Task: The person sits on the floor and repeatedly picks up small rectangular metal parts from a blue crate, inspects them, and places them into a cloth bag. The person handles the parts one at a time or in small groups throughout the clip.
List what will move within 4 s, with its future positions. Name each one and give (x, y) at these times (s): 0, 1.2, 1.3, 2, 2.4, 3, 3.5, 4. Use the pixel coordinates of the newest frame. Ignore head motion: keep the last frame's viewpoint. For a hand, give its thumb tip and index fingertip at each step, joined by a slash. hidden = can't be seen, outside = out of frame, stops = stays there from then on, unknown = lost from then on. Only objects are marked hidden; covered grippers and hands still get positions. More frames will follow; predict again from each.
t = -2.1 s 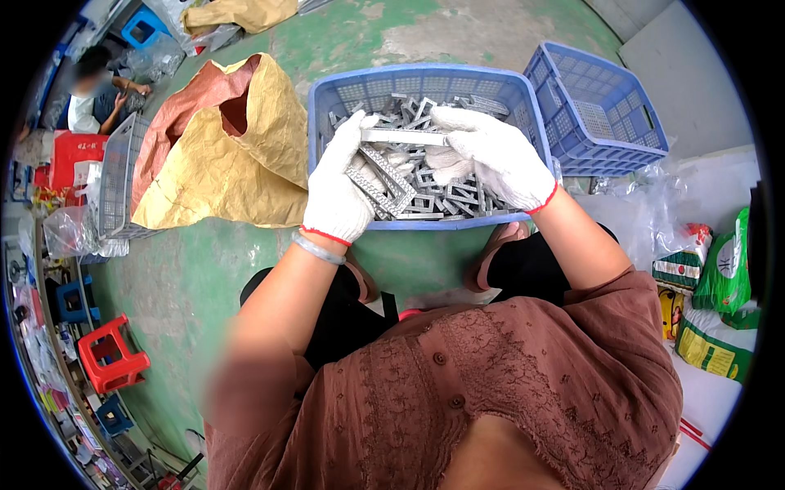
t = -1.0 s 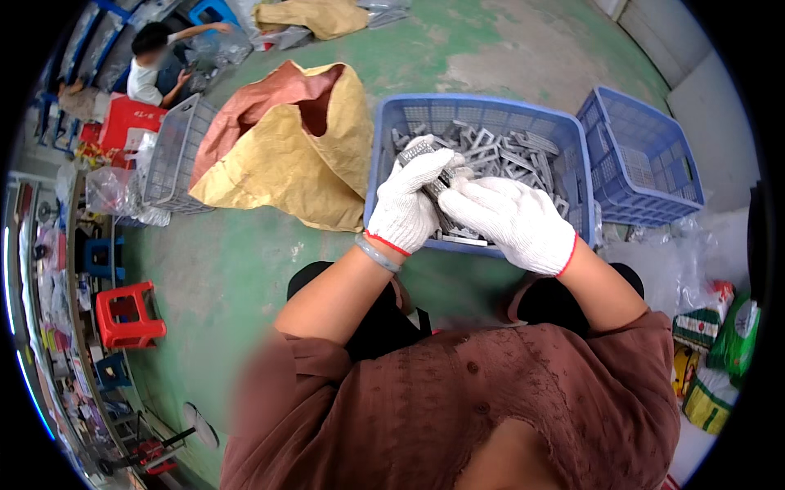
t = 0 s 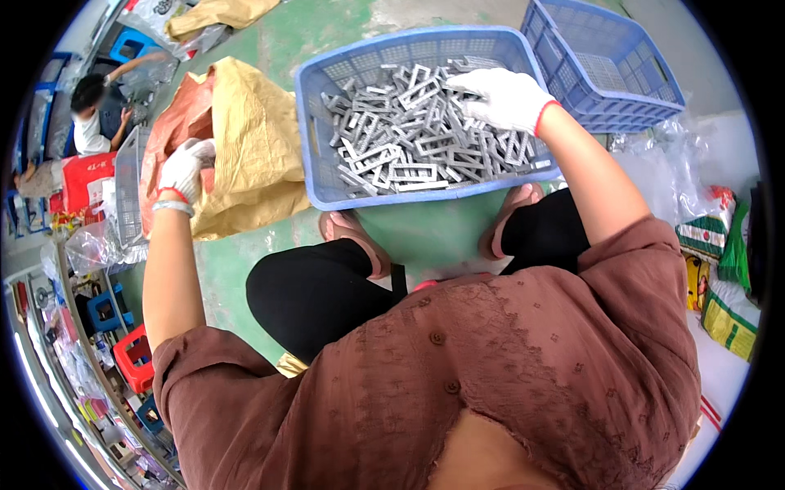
yellow and red woven sack: (233, 147) (282, 187) (282, 185) (222, 123) stops
rectangular metal frame: hidden hidden hidden hidden hidden hidden (460, 122) (413, 102)
left hand: (205, 144)/(211, 139) (314, 220)/(309, 231) (314, 219)/(309, 230) (162, 158)/(152, 159) (138, 162)/(129, 150) (386, 129)/(377, 118) (380, 124)/(372, 115) (368, 99)/(394, 95)
right hand: (472, 105)/(454, 82) (476, 165)/(462, 150) (477, 165)/(463, 150) (479, 155)/(465, 140) (465, 158)/(427, 139) (462, 159)/(454, 153) (470, 138)/(458, 128) (453, 74)/(431, 65)

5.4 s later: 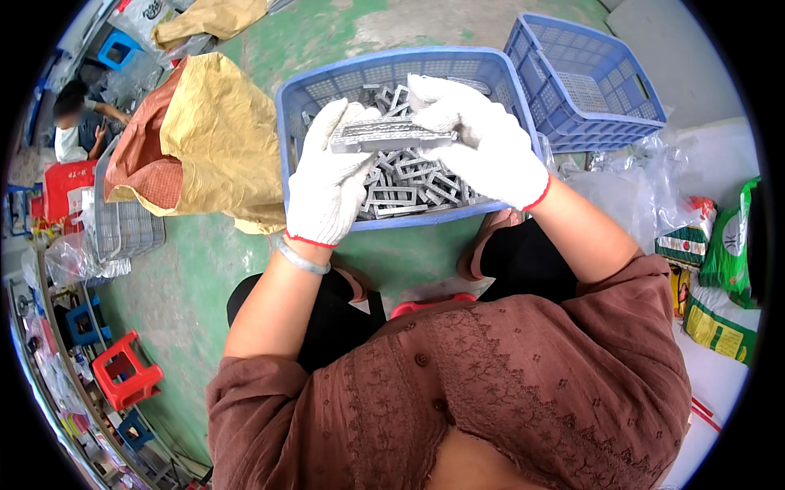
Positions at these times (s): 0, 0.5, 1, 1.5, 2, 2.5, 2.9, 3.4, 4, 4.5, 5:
rectangular metal frame: (392, 135) (333, 159) (313, 173) (328, 182) (366, 199) (356, 195) (354, 193) (354, 183) (297, 162) (300, 186) (309, 185)
rectangular metal frame: hidden hidden hidden (424, 143) (402, 129) (397, 140) (391, 153) (358, 158) (305, 144) (312, 174) (323, 176)
left hand: (359, 148)/(343, 103) (300, 118)/(312, 120) (272, 123)/(306, 115) (302, 134)/(319, 126) (336, 133)/(376, 132) (326, 141)/(351, 127) (322, 138)/(342, 116) (290, 129)/(333, 114) (253, 120)/(272, 107) (259, 131)/(286, 121) (263, 120)/(317, 125)
right hand: (437, 145)/(417, 106) (395, 163)/(368, 121) (408, 182)/(400, 168) (430, 143)/(421, 132) (451, 131)/(430, 71) (434, 155)/(414, 82) (426, 191)/(399, 109) (409, 178)/(369, 141) (434, 171)/(430, 150) (397, 147)/(423, 154) (407, 146)/(412, 151)

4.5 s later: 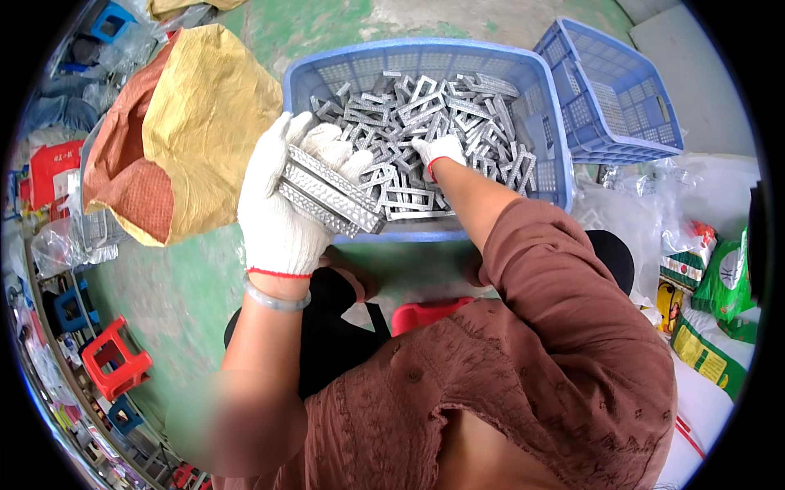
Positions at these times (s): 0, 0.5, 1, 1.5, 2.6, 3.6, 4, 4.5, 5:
rectangular metal frame: (321, 203) (329, 198) (343, 206) (357, 213) (361, 211) (384, 205) (387, 207) (79, 105) hidden
rectangular metal frame: (336, 189) (346, 188) (364, 195) (380, 217) (386, 210) (404, 197) (402, 196) (85, 90) hidden
rectangular metal frame: hidden (427, 155) (434, 112) (419, 141) (425, 141) (643, 258) hidden hidden hidden
left hand: (271, 131)/(305, 118) (275, 114)/(339, 122) (320, 118)/(351, 129) (344, 135)/(380, 128) (333, 133)/(374, 114) (375, 119)/(414, 131) (352, 123)/(388, 127) unknown
right hand: (413, 141)/(438, 150) (426, 143)/(430, 148) (456, 144)/(466, 94) (458, 173)/(469, 76) (457, 164)/(458, 106) (639, 250)/(644, 243) (604, 126)/(608, 111) (475, 130)/(472, 123) (473, 98)/(484, 82)

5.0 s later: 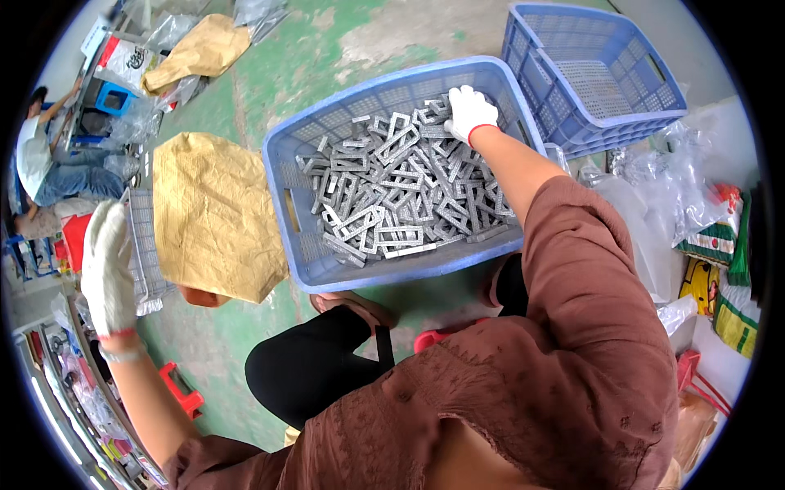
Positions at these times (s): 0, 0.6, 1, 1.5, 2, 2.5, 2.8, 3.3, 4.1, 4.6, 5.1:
rectangular metal frame: hidden (445, 105) (386, 110) (408, 222) (393, 226) (399, 217) (412, 228) (585, 123) hidden hidden hidden
rectangular metal frame: hidden hidden (396, 119) (418, 238) (401, 242) (415, 227) (433, 235) (366, 199) (415, 244) (381, 242) (387, 243)
left hand: (107, 223)/(107, 203) (224, 292)/(180, 257) (349, 224)/(326, 192) (379, 260)/(337, 190) (353, 256)/(309, 193) (399, 265)/(366, 206) (409, 282)/(392, 238) (350, 235)/(352, 216) (388, 269)/(373, 243) (361, 267)/(346, 238) (390, 279)/(322, 192)
right hand: (451, 119)/(458, 99) (453, 104)/(459, 103) (389, 107)/(381, 108) (436, 271)/(399, 202) (419, 266)/(392, 208) (442, 224)/(408, 168) (459, 231)/(414, 163) (605, 134)/(593, 93) (625, 169)/(627, 138) (418, 192)/(400, 210) (436, 233)/(406, 173)

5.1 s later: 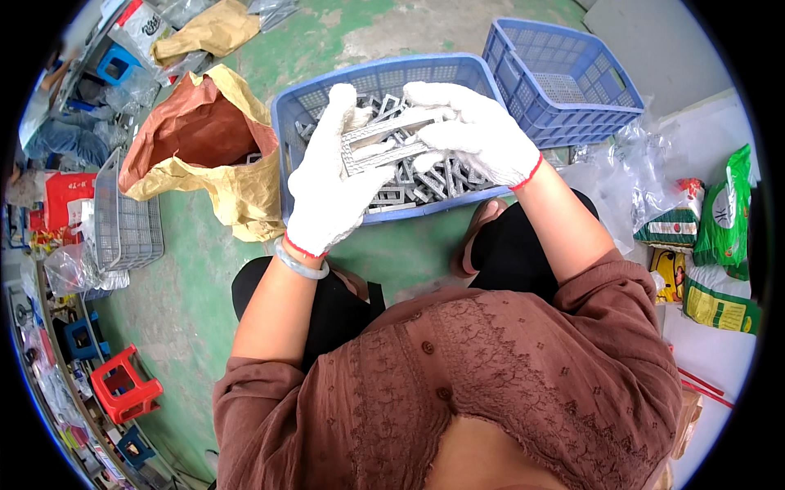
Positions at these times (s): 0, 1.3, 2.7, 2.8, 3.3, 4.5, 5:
rectangular metal frame: hidden hidden (378, 148) (378, 147) (381, 150) (367, 156) (362, 171)
left hand: (392, 173)/(346, 99) (342, 170)/(327, 138) (351, 172)/(322, 110) (349, 173)/(320, 109) (351, 176)/(317, 111) (336, 154)/(315, 122) (342, 148)/(341, 125)
right hand: (432, 128)/(410, 94) (436, 180)/(418, 169) (415, 144)/(395, 101) (416, 145)/(395, 105) (414, 150)/(394, 123) (406, 176)/(394, 151) (395, 210)/(386, 196)

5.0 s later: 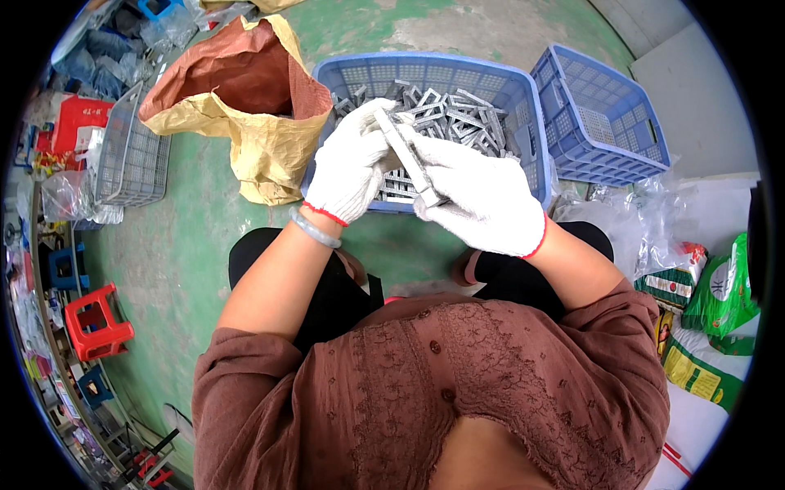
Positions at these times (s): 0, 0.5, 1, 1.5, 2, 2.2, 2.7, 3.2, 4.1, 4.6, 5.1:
rectangular metal frame: (407, 157) (407, 160) (413, 155) (422, 141) (416, 149) (416, 150) (418, 152) (416, 149) (383, 171) (365, 181) (363, 189)
left hand: (391, 128)/(393, 106) (404, 128)/(412, 97) (398, 136)/(413, 98) (400, 128)/(410, 94) (405, 139)/(389, 87) (409, 143)/(388, 86) (405, 136)/(395, 96) (398, 133)/(400, 98) (357, 112)/(391, 115) (358, 135)/(386, 129) (363, 136)/(380, 136)
right hand: (432, 205)/(427, 188) (431, 200)/(418, 172) (436, 202)/(426, 183) (437, 202)/(434, 180) (431, 205)/(424, 183) (430, 206)/(424, 187) (421, 221)/(427, 188) (433, 209)/(428, 184) (459, 151)/(462, 124) (416, 206)/(418, 187) (414, 201)/(413, 186)

